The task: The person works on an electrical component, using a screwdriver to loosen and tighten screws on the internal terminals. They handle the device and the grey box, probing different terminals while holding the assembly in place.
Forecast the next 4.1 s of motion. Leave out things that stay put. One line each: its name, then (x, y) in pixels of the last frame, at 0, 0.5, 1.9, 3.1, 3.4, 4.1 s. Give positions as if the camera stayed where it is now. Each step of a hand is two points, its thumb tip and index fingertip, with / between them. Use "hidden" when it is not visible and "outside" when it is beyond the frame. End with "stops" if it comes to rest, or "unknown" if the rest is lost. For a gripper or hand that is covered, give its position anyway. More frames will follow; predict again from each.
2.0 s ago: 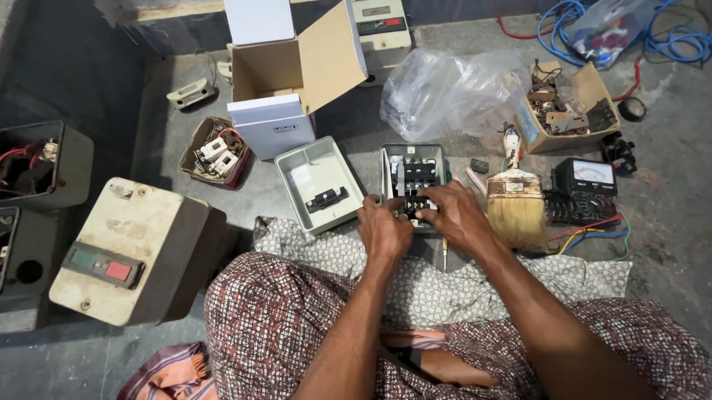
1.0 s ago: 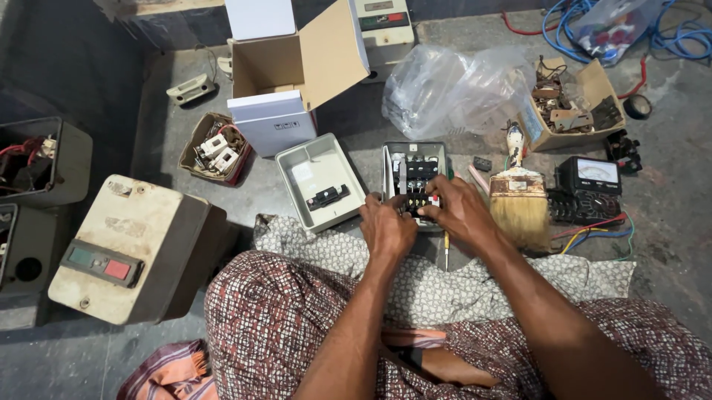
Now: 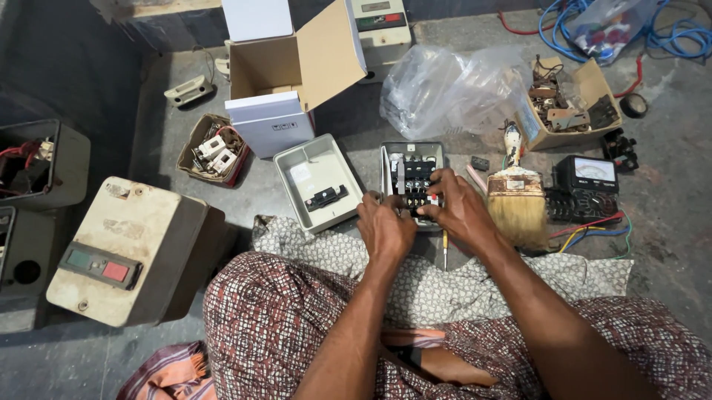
green-handled screwdriver with yellow shaft: (445, 237) (445, 237) (463, 225) (465, 220) (460, 221) (492, 204)
left hand: (405, 220)/(401, 206) (410, 206)/(408, 179) (418, 209)/(412, 187) (418, 209)/(410, 186) (417, 208)/(410, 185) (416, 209)/(391, 174)
right hand: (418, 209)/(436, 177) (421, 209)/(443, 176) (461, 213)/(456, 200) (457, 208)/(462, 187) (459, 222)/(456, 196) (493, 196)/(484, 181)

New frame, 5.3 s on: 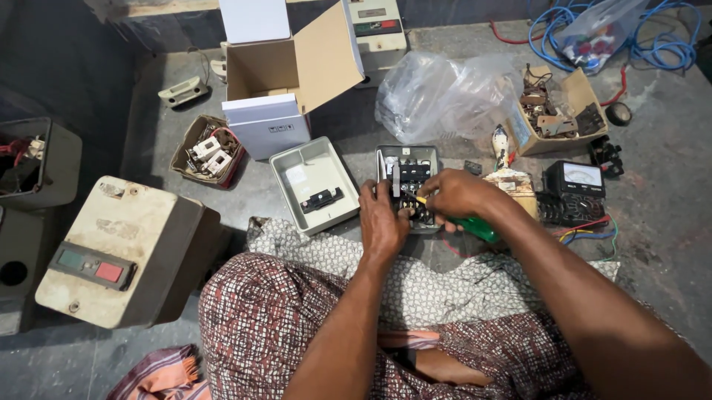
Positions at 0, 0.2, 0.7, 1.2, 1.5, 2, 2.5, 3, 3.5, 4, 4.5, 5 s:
green-handled screwdriver with yellow shaft: (447, 213) (446, 217) (448, 219) (459, 223) (456, 217) (455, 216) (454, 218) (453, 219) (455, 219) (469, 219) (464, 223) (460, 219)
left hand: (405, 213)/(384, 182) (406, 213)/(384, 182) (405, 215)/(385, 182) (406, 215)/(385, 181) (408, 215)/(386, 182) (407, 215)/(390, 176) (407, 215)/(407, 191) stops
right hand: (428, 204)/(420, 193) (429, 208)/(419, 194) (429, 209)/(423, 195) (440, 213)/(432, 199) (435, 205)/(428, 196) (436, 203)/(429, 196) (433, 205)/(427, 196) (434, 207)/(427, 197) (436, 204)/(430, 201) (450, 206)/(444, 201) (444, 208)/(440, 202) (444, 204)/(441, 212)

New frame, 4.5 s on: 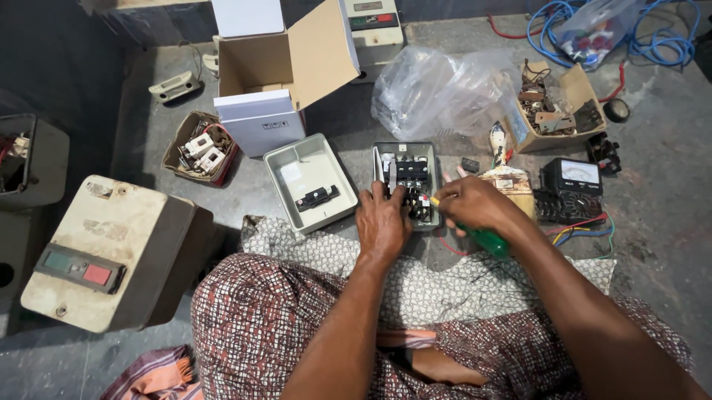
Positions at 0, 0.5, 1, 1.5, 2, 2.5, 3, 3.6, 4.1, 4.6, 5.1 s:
green-handled screwdriver with yellow shaft: (461, 221) (457, 217) (456, 219) (453, 217) (450, 222) (447, 226) (447, 230) (447, 224) (449, 217) (448, 221) (444, 217)
left hand: (400, 214)/(401, 189) (400, 214)/(401, 187) (399, 223)/(401, 189) (405, 213)/(401, 186) (415, 216)/(399, 187) (404, 211)/(403, 192) (410, 218)/(402, 193) (406, 212)/(387, 168) (411, 211)/(382, 169) (409, 211)/(384, 174) (409, 210)/(385, 175)
right hand: (441, 207)/(437, 200) (441, 202)/(438, 210) (440, 203)/(439, 212) (440, 197)/(433, 202) (437, 204)/(432, 206) (436, 210)/(435, 201) (432, 213)/(437, 196) (432, 209)/(426, 200) (432, 201)/(431, 208) (431, 206)/(430, 195) (426, 201)/(424, 209)

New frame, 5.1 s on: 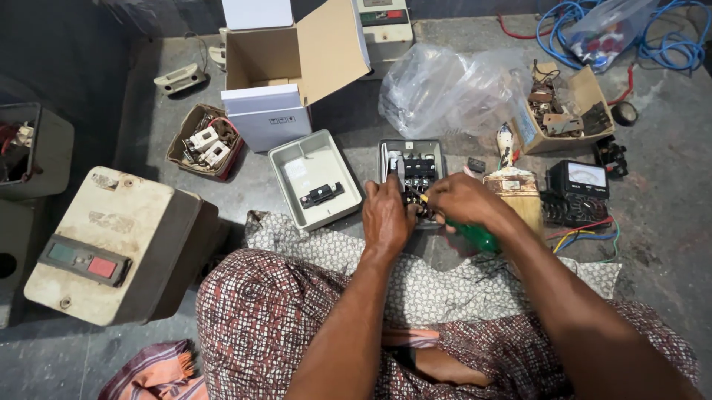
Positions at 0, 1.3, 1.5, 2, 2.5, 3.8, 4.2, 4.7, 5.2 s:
green-handled screwdriver with yellow shaft: (449, 218) (445, 213) (445, 213) (468, 223) (469, 223) (488, 202) (492, 185) (486, 185) (484, 156)
left hand: (414, 209)/(391, 174) (414, 208)/(394, 179) (415, 210)/(394, 182) (415, 207)/(397, 181) (418, 207)/(396, 179) (415, 203)/(396, 158) (418, 203)/(398, 149) stops
right hand: (432, 201)/(429, 209) (426, 196)/(425, 207) (426, 198)/(425, 206) (449, 203)/(443, 203) (452, 204)/(446, 207) (488, 198)/(464, 179) (473, 186)/(470, 203) (481, 185)/(507, 163) (480, 153)/(503, 136)

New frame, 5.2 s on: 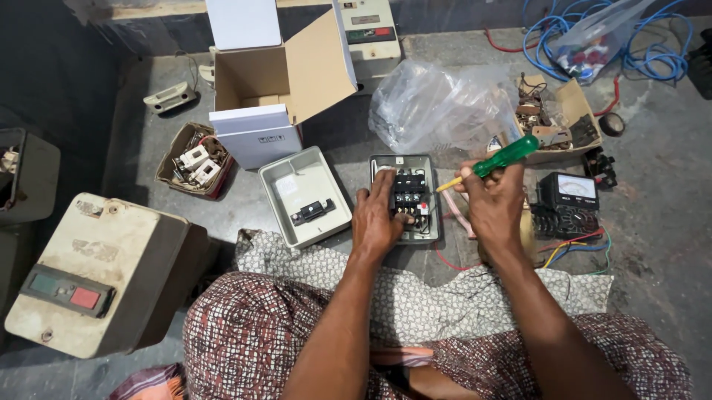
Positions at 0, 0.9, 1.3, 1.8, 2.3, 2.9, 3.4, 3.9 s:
green-handled screwdriver with yellow shaft: (472, 172) (459, 170) (457, 169) (458, 169) (455, 172) (439, 170) (444, 169) (441, 175)
right hand: (468, 169)/(489, 152) (450, 166)/(480, 154) (449, 166)/(482, 151) (447, 164)/(481, 149) (442, 166)/(477, 154) (433, 165)/(466, 127) (448, 156)/(463, 114) (445, 167)/(447, 134)

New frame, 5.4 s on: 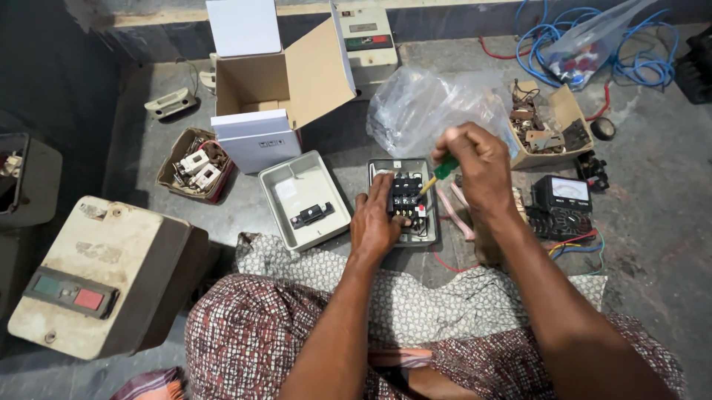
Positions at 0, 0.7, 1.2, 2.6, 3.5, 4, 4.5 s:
right hand: (450, 133)/(441, 146) (475, 121)/(464, 152) (486, 122)/(464, 150) (491, 115)/(469, 148) (452, 121)/(448, 153) (472, 128)/(453, 159) (499, 127)/(476, 144)

